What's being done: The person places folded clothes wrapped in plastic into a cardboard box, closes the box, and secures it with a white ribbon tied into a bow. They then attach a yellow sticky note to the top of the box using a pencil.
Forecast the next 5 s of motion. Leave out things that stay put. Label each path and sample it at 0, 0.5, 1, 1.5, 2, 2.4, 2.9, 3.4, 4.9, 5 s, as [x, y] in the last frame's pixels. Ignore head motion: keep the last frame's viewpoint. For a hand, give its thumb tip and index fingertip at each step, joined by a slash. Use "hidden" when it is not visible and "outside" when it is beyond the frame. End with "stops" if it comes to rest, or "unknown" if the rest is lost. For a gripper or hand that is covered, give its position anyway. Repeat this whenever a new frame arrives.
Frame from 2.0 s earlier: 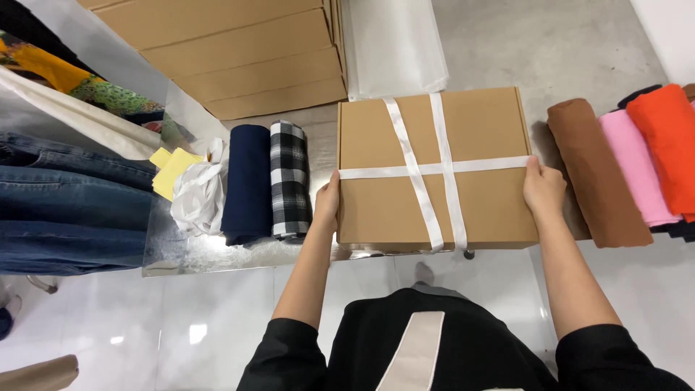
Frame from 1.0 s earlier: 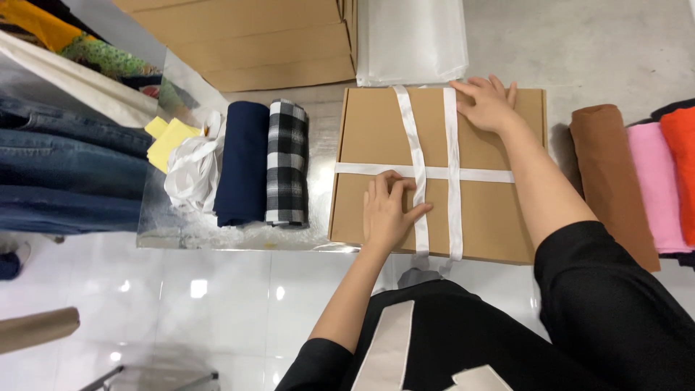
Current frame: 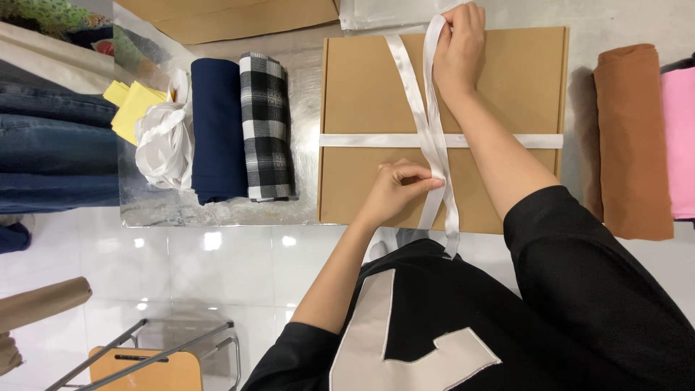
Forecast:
white ribbon: [433, 141] [429, 143] [445, 151] [444, 164] [447, 164] [436, 153] [430, 146] [429, 149] [424, 162] [425, 163]
left hand: [440, 184]/[437, 186] [438, 187]/[429, 193] [437, 186]/[430, 192] [437, 185]/[434, 182] [446, 165]/[442, 156] [442, 96]/[441, 94] outside outside [414, 188]/[417, 180] [414, 187]/[418, 181]
right hand: [452, 29]/[445, 28] [451, 28]/[443, 27] [473, 99]/[469, 88] [444, 234]/[439, 233] [422, 227]/[422, 219] [425, 229]/[417, 229] [429, 227]/[422, 233] [424, 224]/[416, 235] [425, 244]/[424, 242] [438, 238]/[439, 234]

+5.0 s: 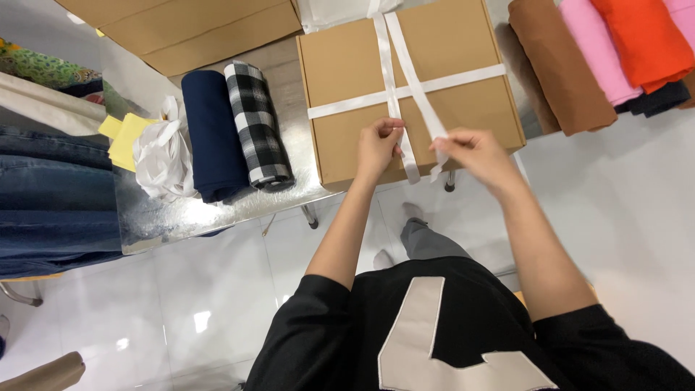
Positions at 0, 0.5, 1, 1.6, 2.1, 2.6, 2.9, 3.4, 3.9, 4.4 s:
white ribbon: [405, 92] [410, 73] [404, 69] [402, 80] [405, 87] [401, 91] [405, 92] [414, 102] [407, 97] [406, 96]
left hand: [401, 131]/[403, 126] [440, 56]/[433, 52] [411, 53]/[406, 47] [405, 62]/[400, 52] [407, 76]/[393, 52] [395, 105]/[387, 93] [407, 147]/[398, 123] [411, 155]/[393, 131] [410, 154]/[397, 143] [407, 146]/[400, 148]
right hand: [433, 140]/[433, 142] [427, 14]/[417, 14] outside [422, 57]/[421, 56] [418, 121]/[414, 101] [434, 100]/[431, 96] [459, 135]/[453, 136] [466, 209]/[459, 213] [457, 207]/[454, 205] [425, 178]/[425, 160]

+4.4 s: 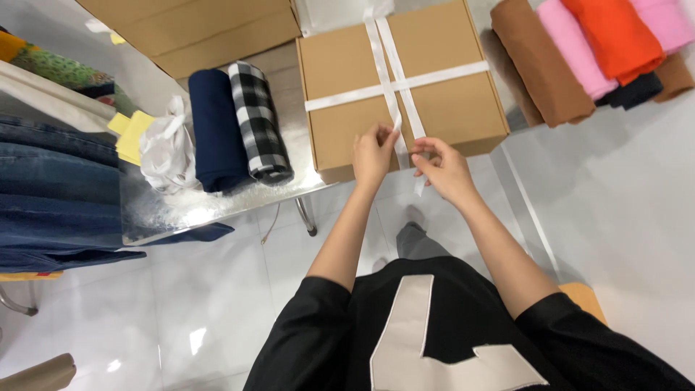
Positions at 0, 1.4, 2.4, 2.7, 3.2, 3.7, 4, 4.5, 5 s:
left hand: [398, 134]/[392, 136] [381, 155]/[382, 154] [380, 69]/[371, 65] [370, 38]/[365, 42] [375, 27]/[373, 34] [381, 21]/[369, 16] [417, 90]/[392, 94] [407, 86]/[403, 91] [408, 85]/[397, 84]
right hand: [415, 160]/[415, 144] [388, 144]/[386, 149] [381, 82]/[376, 86] [379, 71]/[384, 63] outside [374, 33]/[378, 37] [374, 35]/[379, 39] [373, 36]/[385, 40] [374, 30]/[383, 37]

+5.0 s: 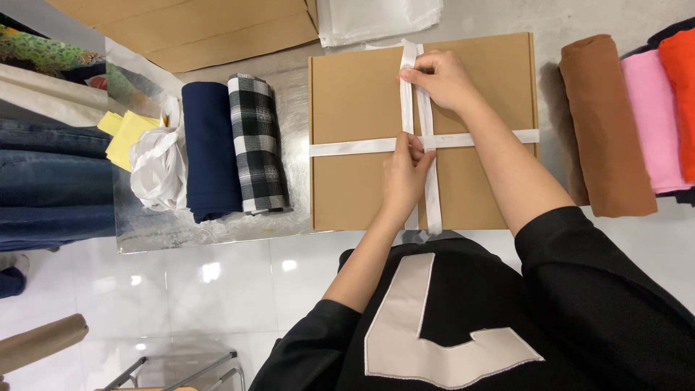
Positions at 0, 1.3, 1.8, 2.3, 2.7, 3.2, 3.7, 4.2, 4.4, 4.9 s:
white ribbon: [420, 141] [417, 149] [414, 152] [414, 151] [412, 151] [410, 153] [409, 154] [404, 153] stops
left hand: [431, 155]/[418, 153] [398, 160]/[414, 149] [397, 159]/[411, 151] [399, 159]/[416, 151] [396, 154]/[407, 147] [383, 155]/[381, 161] [405, 111]/[407, 126] [404, 141]/[407, 143] [405, 146]/[411, 141] [408, 157]/[419, 141]
right hand: [402, 73]/[412, 85] [481, 141]/[477, 138] [466, 161]/[475, 156] [436, 173]/[445, 166] [451, 176]/[447, 179] [464, 161]/[459, 169] [431, 120]/[424, 135] [408, 155]/[399, 155] [407, 154]/[398, 148] [407, 155]/[394, 144]

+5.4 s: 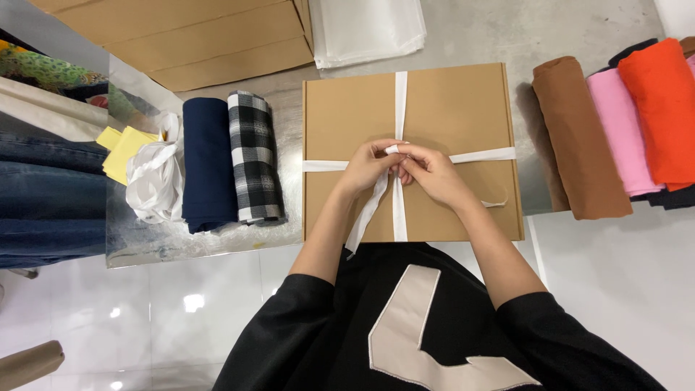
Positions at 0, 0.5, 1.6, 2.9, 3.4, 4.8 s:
left hand: [408, 158]/[414, 145] [402, 153]/[402, 140] [400, 166]/[412, 158] [401, 157]/[411, 152] [362, 167]/[364, 163] [402, 185]/[399, 177]
right hand: [405, 160]/[389, 150] [403, 161]/[414, 140] [427, 141]/[421, 130] [416, 153]/[414, 133] [450, 156]/[452, 141] [403, 136]/[399, 131]

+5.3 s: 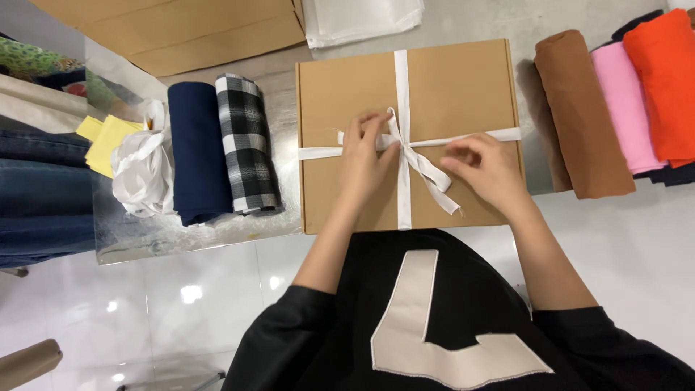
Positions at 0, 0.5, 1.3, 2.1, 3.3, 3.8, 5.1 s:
brown cardboard box: [408, 140] [408, 140] [405, 138] [419, 113] [425, 114] stops
white ribbon: [405, 148] [406, 147] [403, 146] [421, 119] [425, 121] [430, 114] [421, 118]
left hand: [397, 149]/[390, 120] [390, 161]/[386, 155] [317, 136]/[309, 134] [397, 125]/[400, 117] [462, 98]/[460, 111] [442, 121]/[439, 113] [398, 107]/[396, 102]
right hand: [446, 164]/[447, 151] [452, 149]/[449, 141] [483, 123]/[492, 106] [495, 93]/[500, 99] [439, 143]/[439, 135] [456, 101]/[465, 87] [434, 128]/[434, 118]

